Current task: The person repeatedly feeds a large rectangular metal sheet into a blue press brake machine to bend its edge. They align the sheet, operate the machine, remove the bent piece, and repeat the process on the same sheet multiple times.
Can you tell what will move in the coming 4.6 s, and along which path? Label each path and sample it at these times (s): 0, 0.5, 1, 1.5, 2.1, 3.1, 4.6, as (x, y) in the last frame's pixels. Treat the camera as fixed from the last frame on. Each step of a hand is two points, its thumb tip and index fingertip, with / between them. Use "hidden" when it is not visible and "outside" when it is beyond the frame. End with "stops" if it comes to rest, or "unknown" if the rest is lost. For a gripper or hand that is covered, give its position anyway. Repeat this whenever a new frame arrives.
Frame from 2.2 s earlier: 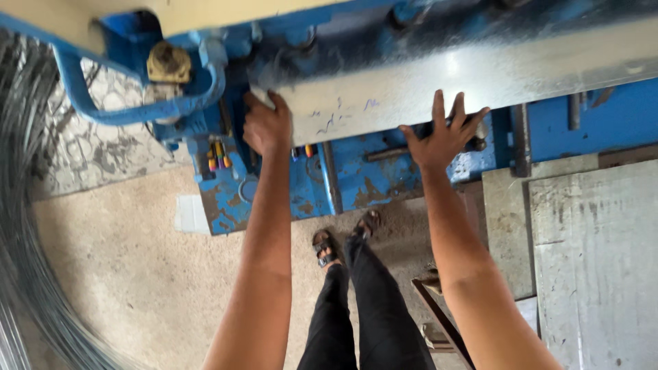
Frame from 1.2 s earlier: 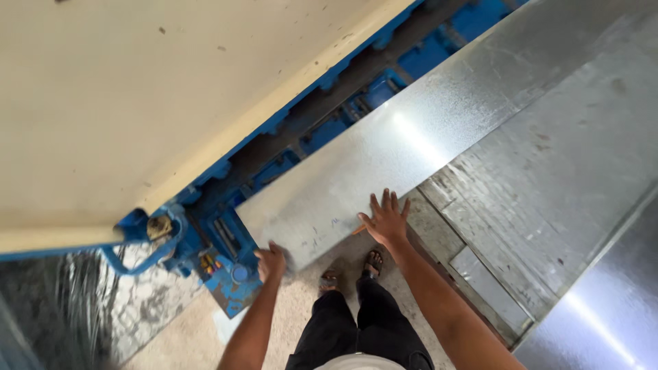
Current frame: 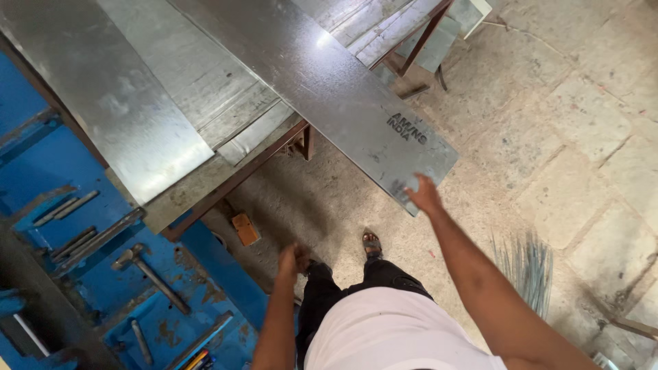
metal sheet stamped AM/NS INDIA: (324, 77) (355, 130) (368, 139) (367, 180) (387, 144) (345, 184) (345, 184)
white and blue tape measure: (249, 361) (249, 361) (249, 361) (249, 361) (249, 361) (383, 284) (296, 217)
left hand: (297, 238)/(307, 243) (306, 317)/(300, 317) (326, 313)/(319, 312) (392, 319)/(384, 314) (343, 326)/(326, 326) (396, 292)/(377, 273) (312, 211)/(309, 207)
right hand: (403, 189)/(414, 170) (444, 173)/(466, 142) (440, 182)/(455, 175) (427, 262)/(428, 259) (409, 297)/(404, 294) (389, 287)/(381, 271) (395, 180)/(398, 178)

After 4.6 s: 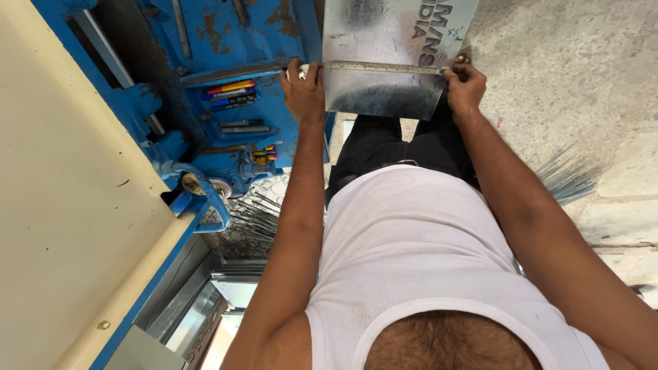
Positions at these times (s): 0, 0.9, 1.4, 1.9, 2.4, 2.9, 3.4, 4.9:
metal sheet stamped AM/NS INDIA: (393, 49) (401, 62) (407, 17) outside outside outside outside outside
white and blue tape measure: (302, 72) (269, 187) (317, 166) stops
left hand: (320, 72)/(316, 65) (271, 192)/(247, 187) (293, 206)/(285, 200) (353, 208)/(354, 201) (396, 208)/(393, 193) (331, 212)/(325, 201) (281, 169)/(292, 171) (309, 167)/(326, 163)
right hand: (446, 71)/(452, 68) (401, 159)/(429, 142) (389, 165)/(406, 157) (420, 179)/(418, 170) (452, 181)/(447, 171) (461, 175)/(464, 168) (528, 150)/(528, 141) (399, 11)/(347, 19)

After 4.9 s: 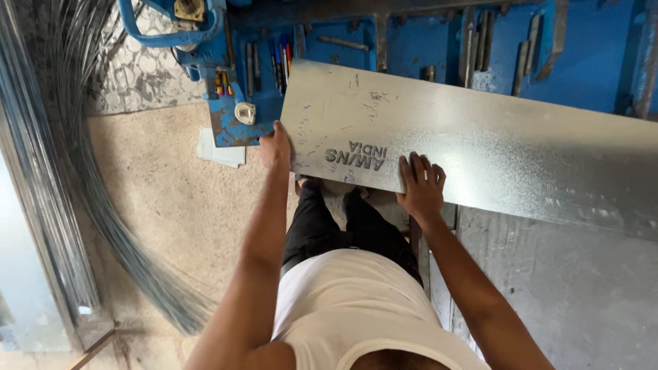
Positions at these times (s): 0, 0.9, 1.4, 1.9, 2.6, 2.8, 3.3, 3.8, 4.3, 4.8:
metal sheet stamped AM/NS INDIA: (473, 149) (450, 68) (419, 43) (402, 46) (386, 52) (383, 52) (380, 45) (410, 5) (419, 0) (421, 3)
left hand: (277, 121)/(278, 134) (269, 87)/(269, 102) (273, 40)/(273, 55) (268, 39)/(260, 47) (278, 48)/(269, 56) (277, 48)/(269, 55) (277, 42)/(272, 50) (259, 24)/(257, 40) stops
right hand: (402, 190)/(403, 161) (384, 136)/(388, 97) (392, 84)/(393, 58) (391, 53)/(399, 26) (398, 46)/(403, 28) (400, 45)/(404, 26) (398, 45)/(403, 24) (393, 32)/(397, 11) stops

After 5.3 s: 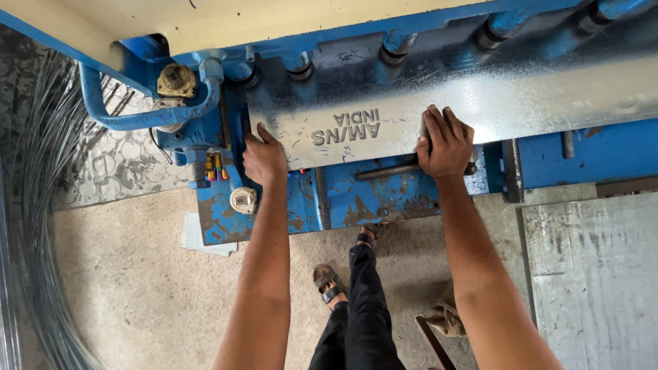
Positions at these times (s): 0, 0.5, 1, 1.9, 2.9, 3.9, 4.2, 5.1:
metal sheet stamped AM/NS INDIA: (458, 108) (446, 110) (432, 108) (421, 114) (388, 118) (374, 114) stops
left hand: (261, 124)/(258, 142) (261, 124)/(259, 142) (263, 124)/(260, 138) (262, 125)/(260, 137) (274, 118)/(272, 128) (284, 124)/(281, 118) (276, 130)/(281, 135) (274, 126)/(278, 126)
right hand: (425, 132)/(427, 113) (425, 132)/(426, 113) (415, 138)/(426, 114) (410, 145)/(426, 118) (415, 149)/(432, 119) (420, 149)/(437, 118) (416, 154)/(436, 121) (424, 153)/(443, 120)

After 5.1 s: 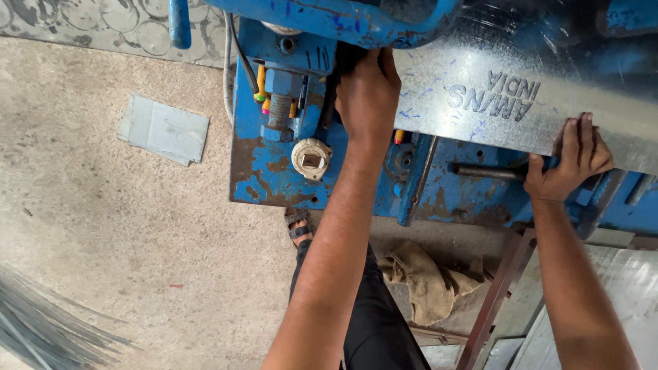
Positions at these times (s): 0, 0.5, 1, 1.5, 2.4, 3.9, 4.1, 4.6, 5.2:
metal sheet stamped AM/NS INDIA: (535, 98) (516, 101) (506, 108) (509, 109) (509, 111) (507, 105) (523, 113) (586, 221) (539, 279)
left hand: (387, 49)/(385, 48) (396, 46)/(384, 27) (384, 51)/(360, 42) (374, 49)/(350, 85) (373, 45)/(348, 88) (366, 30)/(334, 57) (348, 44)/(317, 66) (329, 220)/(300, 228) (337, 299)/(316, 297)
right hand: (532, 153)/(568, 120) (527, 157)/(563, 128) (518, 155)/(553, 126) (522, 155)/(554, 127) (522, 155)/(552, 127) (526, 153)/(563, 125) (515, 155)/(551, 134) (487, 271)/(498, 252) (468, 324)/(476, 309)

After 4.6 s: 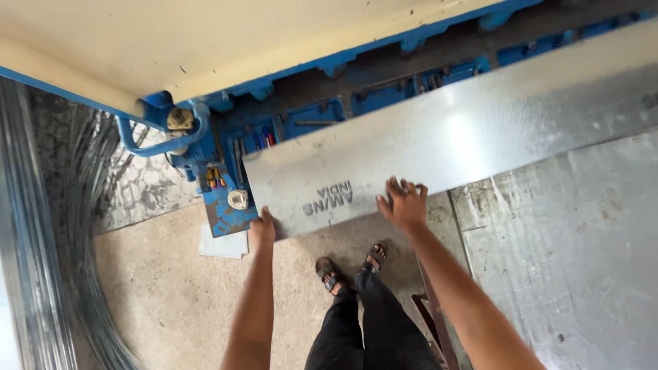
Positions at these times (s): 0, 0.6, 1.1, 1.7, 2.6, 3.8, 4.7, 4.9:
metal sheet stamped AM/NS INDIA: (463, 134) (473, 217) (457, 186) (502, 174) (530, 217) outside stops
white and blue tape measure: (237, 199) (237, 199) (259, 189) (299, 192) (333, 231) (394, 152) (409, 164) (386, 177)
left hand: (266, 203)/(266, 219) (293, 252)/(294, 263) (259, 209)/(271, 193) (309, 198)/(307, 179) (341, 230)/(338, 223) (416, 172)/(411, 164) (431, 178)/(430, 172) (417, 191)/(410, 189)
right hand: (381, 197)/(389, 183) (409, 249)/(414, 237) (414, 232)/(430, 214) (399, 224)/(436, 216) (393, 232)/(410, 236) (444, 272)/(447, 275) (448, 274)/(453, 281) (424, 251)/(421, 255)

